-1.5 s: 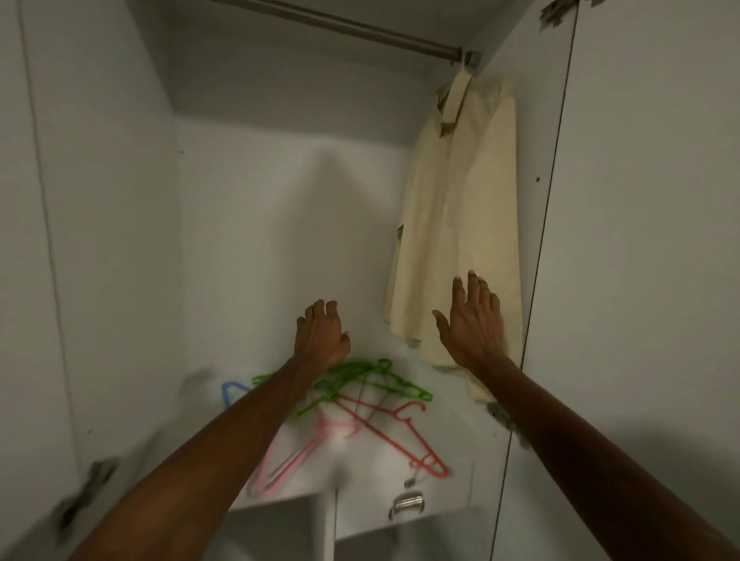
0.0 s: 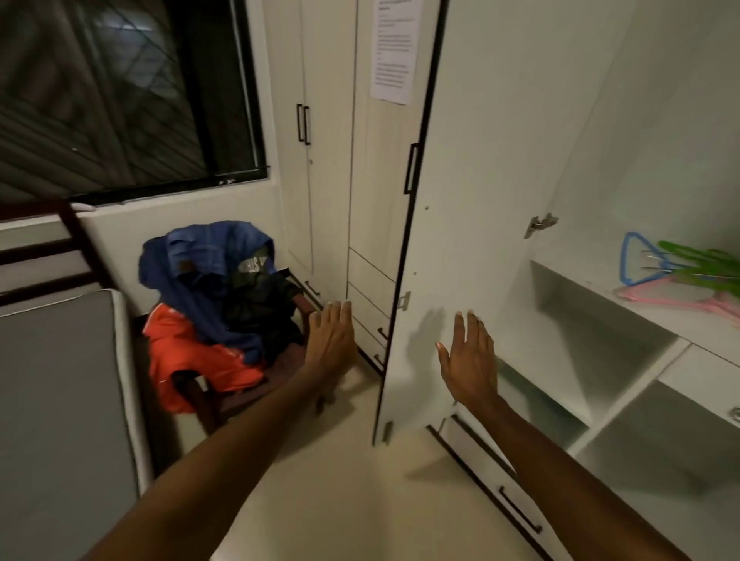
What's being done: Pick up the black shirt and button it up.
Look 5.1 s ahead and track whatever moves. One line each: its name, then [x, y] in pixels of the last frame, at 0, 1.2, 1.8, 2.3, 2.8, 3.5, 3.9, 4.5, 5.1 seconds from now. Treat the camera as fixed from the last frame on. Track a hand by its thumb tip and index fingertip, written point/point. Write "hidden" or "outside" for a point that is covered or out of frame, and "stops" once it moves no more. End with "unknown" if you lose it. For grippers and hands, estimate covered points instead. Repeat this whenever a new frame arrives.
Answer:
black button-up shirt: [257, 303] [257, 303] [257, 303] [257, 303] [253, 303] [251, 287] [234, 275] [241, 274] [226, 254]
left hand: [343, 341]/[338, 308] [159, 343]/[144, 321] [200, 335]/[191, 322] [223, 326]/[219, 319] [220, 310]/[227, 326] [227, 287]/[231, 286] [217, 248]/[223, 244] [221, 249]/[221, 252] [191, 244]/[201, 244]
right hand: [433, 345]/[453, 319] [213, 301]/[231, 288] [240, 302]/[256, 295] [248, 304]/[259, 294] [235, 324]/[240, 326] unknown

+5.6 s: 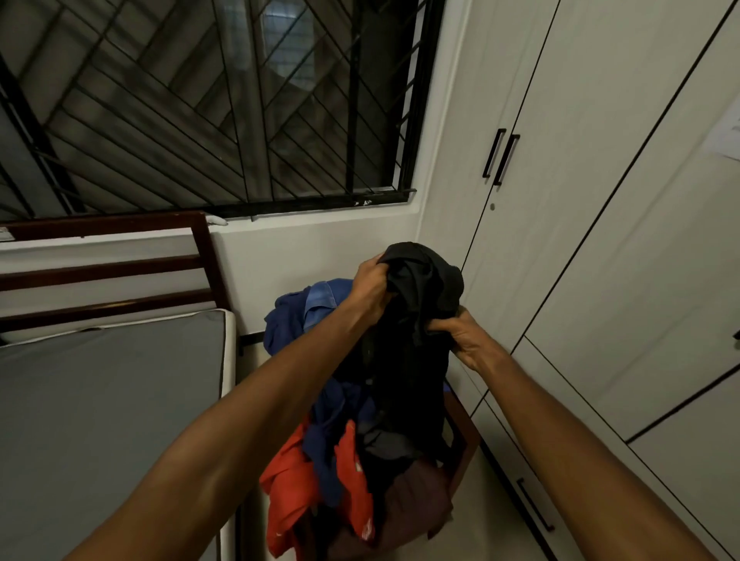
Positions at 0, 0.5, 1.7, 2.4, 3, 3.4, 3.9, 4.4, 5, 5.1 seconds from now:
black button-up shirt: [410, 341] [424, 358] outside outside outside outside outside outside outside outside
left hand: [395, 260]/[406, 262] [393, 259]/[405, 274] outside outside outside outside outside outside outside outside
right hand: [418, 329]/[421, 304] [466, 295]/[450, 289] outside outside outside outside outside outside outside outside

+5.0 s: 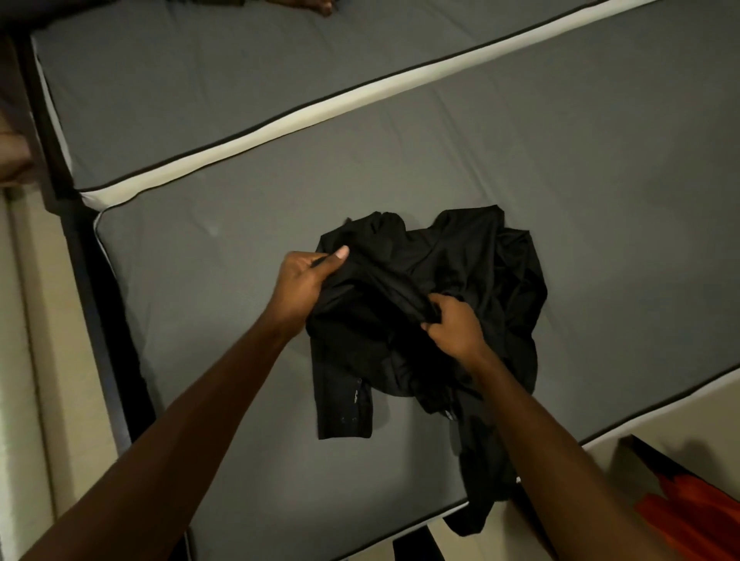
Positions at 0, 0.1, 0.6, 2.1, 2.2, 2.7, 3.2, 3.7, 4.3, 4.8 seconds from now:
black button-up shirt: [422, 312] [418, 320] [401, 341] [380, 295] [377, 301] [371, 313] [369, 320] [371, 335] [368, 322] [369, 321]
left hand: [346, 254]/[332, 289] [332, 259]/[316, 292] [264, 257]/[288, 264] [336, 358]/[318, 361] [334, 401]/[321, 386] [326, 454]/[327, 435] [283, 469]/[275, 461] [361, 312]/[366, 307] [362, 254]/[354, 252] [412, 221]/[386, 193]
right hand: [431, 326]/[431, 317] [457, 330]/[458, 323] [450, 320]/[435, 313] [420, 402]/[414, 409] [417, 409]/[414, 419] [366, 396]/[388, 367] [403, 424]/[414, 399] [388, 325]/[391, 317] [408, 279]/[417, 270] [394, 250]/[414, 251]

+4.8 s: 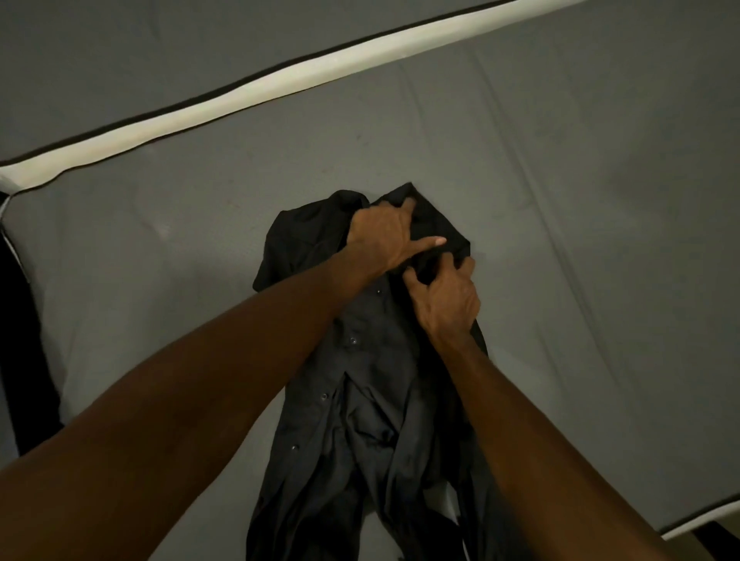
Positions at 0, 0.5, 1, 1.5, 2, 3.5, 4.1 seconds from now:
black button-up shirt: [370, 364] [383, 372] [386, 411] [385, 411] [386, 419] [376, 448] [389, 423]
left hand: [437, 231]/[401, 189] [346, 219]/[361, 198] [321, 262]/[334, 269] [342, 308]/[337, 291] [329, 262]/[308, 267] [375, 417]/[345, 388] [426, 318]/[409, 320]
right hand: [409, 269]/[436, 270] [489, 306]/[484, 301] [502, 344]/[485, 338] [487, 354]/[486, 355] [520, 352]/[524, 354] [433, 385]/[441, 414] [449, 373]/[457, 382]

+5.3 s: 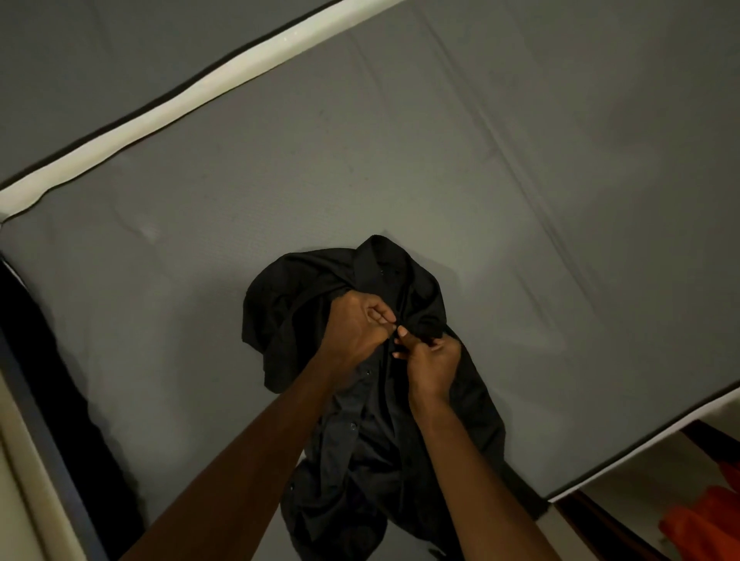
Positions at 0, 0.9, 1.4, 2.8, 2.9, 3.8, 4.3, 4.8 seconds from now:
black button-up shirt: [376, 387] [376, 399] [375, 400] [377, 393] [377, 394] [378, 386] [379, 373] [383, 380]
left hand: [388, 328]/[391, 323] [387, 337]/[389, 333] [387, 337]/[389, 332] [377, 322]/[379, 319] [376, 321]/[378, 319] [381, 301]/[386, 299] [396, 262]/[391, 255] [387, 312]/[388, 308]
right hand: [403, 333]/[402, 335] [401, 345]/[403, 357] [397, 345]/[397, 338] [390, 335]/[388, 339] [387, 331]/[397, 346] [399, 311]/[395, 305] [412, 270]/[406, 267] [400, 328]/[417, 318]

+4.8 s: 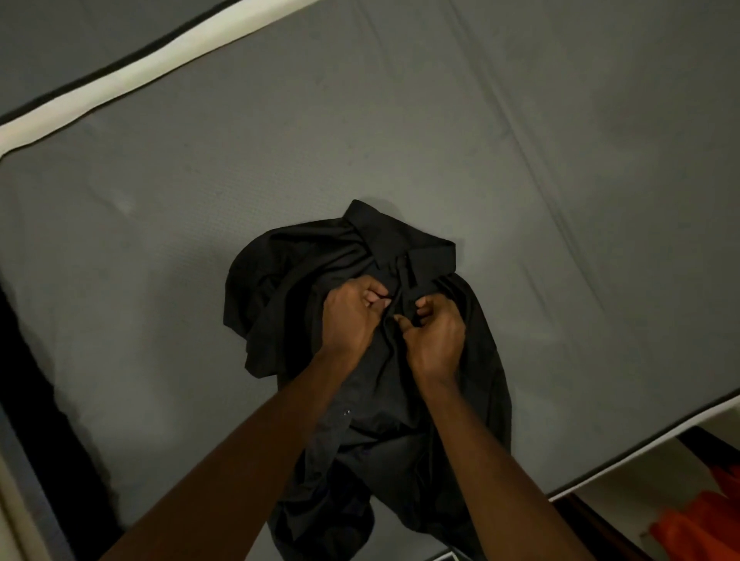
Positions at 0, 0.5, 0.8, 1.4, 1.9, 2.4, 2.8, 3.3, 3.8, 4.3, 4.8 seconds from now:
left hand: [382, 304]/[384, 299] [387, 307]/[385, 301] [393, 312]/[396, 306] [387, 316]/[389, 314] [387, 318]/[389, 314] [387, 317]/[391, 314] [401, 319]/[390, 313] [379, 321]/[378, 311] [379, 324]/[381, 316] [387, 305]/[386, 293] [374, 347]/[376, 337]
right hand: [396, 321]/[414, 310] [414, 305]/[418, 307] [403, 320]/[407, 324] [401, 318]/[399, 322] [402, 322]/[398, 323] [402, 328]/[399, 320] [397, 328]/[398, 320] [389, 324]/[394, 321] [390, 327]/[391, 323] [405, 316]/[402, 312] [400, 364]/[415, 352]

